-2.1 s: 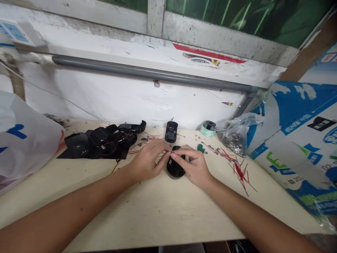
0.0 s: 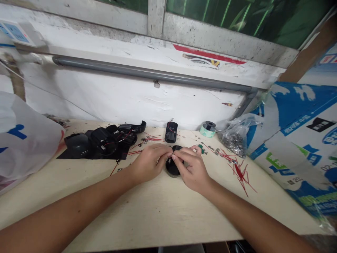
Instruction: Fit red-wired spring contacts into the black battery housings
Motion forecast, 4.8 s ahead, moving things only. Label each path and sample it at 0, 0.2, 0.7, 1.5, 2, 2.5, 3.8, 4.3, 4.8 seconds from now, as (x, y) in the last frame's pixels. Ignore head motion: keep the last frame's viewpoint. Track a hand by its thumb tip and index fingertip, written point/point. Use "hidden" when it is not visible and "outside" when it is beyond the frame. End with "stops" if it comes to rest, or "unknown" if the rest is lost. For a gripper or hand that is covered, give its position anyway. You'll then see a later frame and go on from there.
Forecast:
left hand: (169, 153)/(173, 157) (169, 153)/(173, 158) (169, 154)/(172, 160) (172, 151)/(174, 153) (169, 153)/(170, 157) (170, 152)/(169, 158) (171, 156)/(172, 160) (172, 157)/(173, 161) (171, 149)/(169, 141)
right hand: (176, 155)/(175, 164) (176, 156)/(175, 165) (177, 157)/(175, 165) (173, 152)/(171, 154) (181, 151)/(181, 149) (174, 151)/(173, 146) (173, 153)/(171, 148) (173, 153)/(171, 147) (175, 150)/(174, 142)

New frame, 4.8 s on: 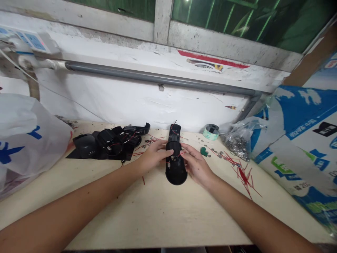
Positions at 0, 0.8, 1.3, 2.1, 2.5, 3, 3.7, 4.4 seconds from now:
black plastic battery housing: (175, 164) (174, 163) (174, 163) (173, 166) (174, 165) (174, 167) (167, 145) (169, 141)
left hand: (175, 151)/(173, 143) (180, 155)/(175, 157) (179, 154)/(175, 156) unknown
right hand: (179, 152)/(178, 144) (176, 155)/(172, 153) (177, 155)/(172, 155) (177, 157)/(174, 158) (177, 158)/(177, 160) (176, 159)/(174, 160) (186, 148)/(180, 142) (180, 159)/(178, 158)

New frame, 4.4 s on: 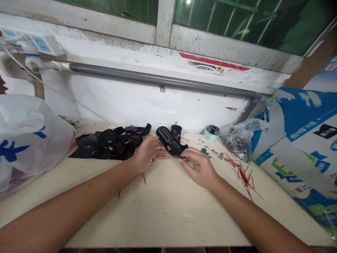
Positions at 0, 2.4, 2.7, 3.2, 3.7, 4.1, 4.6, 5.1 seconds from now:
black plastic battery housing: (176, 131) (176, 131) (175, 134) (176, 136) (176, 135) (176, 130) (173, 142) (175, 146)
left hand: (160, 138)/(167, 141) (162, 155)/(168, 154) (163, 154)/(169, 153) (163, 155)/(170, 153) (163, 154)/(170, 152) (161, 148)/(168, 142) (167, 149)/(169, 133) (169, 153)/(170, 141)
right hand: (182, 160)/(179, 158) (186, 158)/(181, 153) (170, 145)/(175, 136) (169, 144)/(180, 140) (174, 140)/(184, 132) (176, 139)/(183, 129) (174, 151)/(174, 133) (175, 153)/(174, 140)

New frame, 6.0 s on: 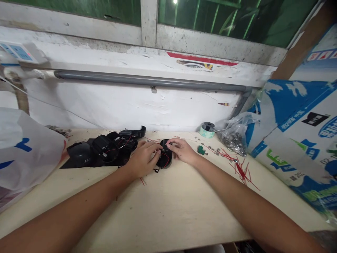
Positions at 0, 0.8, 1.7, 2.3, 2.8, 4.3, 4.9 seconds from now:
black plastic battery housing: (165, 155) (159, 157) (161, 159) (158, 164) (157, 166) stops
red wire with spring contact: (166, 160) (164, 160) (164, 162) (161, 166) (161, 168) stops
left hand: (159, 151)/(164, 149) (159, 148)/(162, 145) (162, 148)/(163, 148) (163, 149)/(164, 151) (163, 149)/(164, 152) (162, 150)/(164, 155) (162, 150)/(163, 158)
right hand: (166, 145)/(166, 145) (163, 149)/(164, 148) (166, 149)/(163, 147) (164, 150)/(163, 148) (163, 152)/(163, 152) (162, 152)/(162, 152) (163, 154)/(162, 157)

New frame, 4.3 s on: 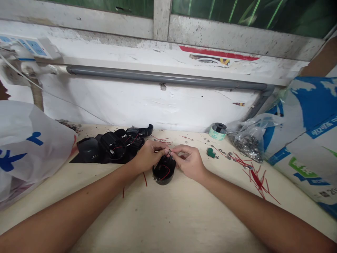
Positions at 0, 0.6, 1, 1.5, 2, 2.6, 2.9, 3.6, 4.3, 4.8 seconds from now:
black plastic battery housing: (164, 169) (165, 170) (164, 170) (165, 169) (168, 168) (175, 164) (174, 165) (176, 162) (179, 155) (180, 154)
red wire with spring contact: (167, 171) (168, 171) (169, 171) (169, 170) (171, 173) (174, 169) (174, 171) (175, 168) (175, 161) (162, 157)
left hand: (170, 150)/(172, 156) (170, 150)/(170, 158) (169, 151)/(170, 156) (170, 150)/(169, 153) (171, 150)/(169, 151) (173, 148)/(174, 148) (175, 150)/(176, 149) (175, 151)/(175, 155) (177, 164)/(180, 158) (163, 148)/(167, 150)
right hand: (170, 153)/(170, 153) (171, 154)/(169, 158) (170, 154)/(169, 157) (171, 154)/(174, 157) (171, 153)/(172, 151) (176, 145)/(175, 142) (174, 147)/(172, 145) (176, 146)/(175, 143) (183, 141)/(183, 137) (185, 140)/(185, 137)

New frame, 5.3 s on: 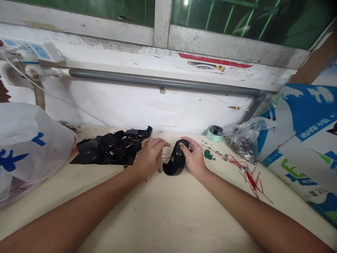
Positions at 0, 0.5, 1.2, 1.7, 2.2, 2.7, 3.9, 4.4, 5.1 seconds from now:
black plastic battery housing: (176, 159) (174, 160) (173, 163) (174, 164) (174, 162) (174, 162) (174, 164) (175, 167) (177, 166)
red wire with spring contact: (162, 159) (166, 158) hidden hidden hidden (168, 153) (159, 172) (160, 176) (161, 177)
left hand: (160, 149)/(170, 148) (166, 149)/(171, 146) (173, 156)/(179, 153) (172, 155)/(176, 152) (171, 152)/(175, 153) (170, 153)/(174, 154) (171, 157)/(173, 159) (171, 159)/(174, 163) (171, 159)/(174, 163)
right hand: (180, 143)/(181, 138) (179, 143)/(180, 139) (176, 145)/(177, 140) (175, 146)/(176, 142) (176, 145)/(176, 141) (176, 146)/(177, 141) (174, 147)/(173, 144) stops

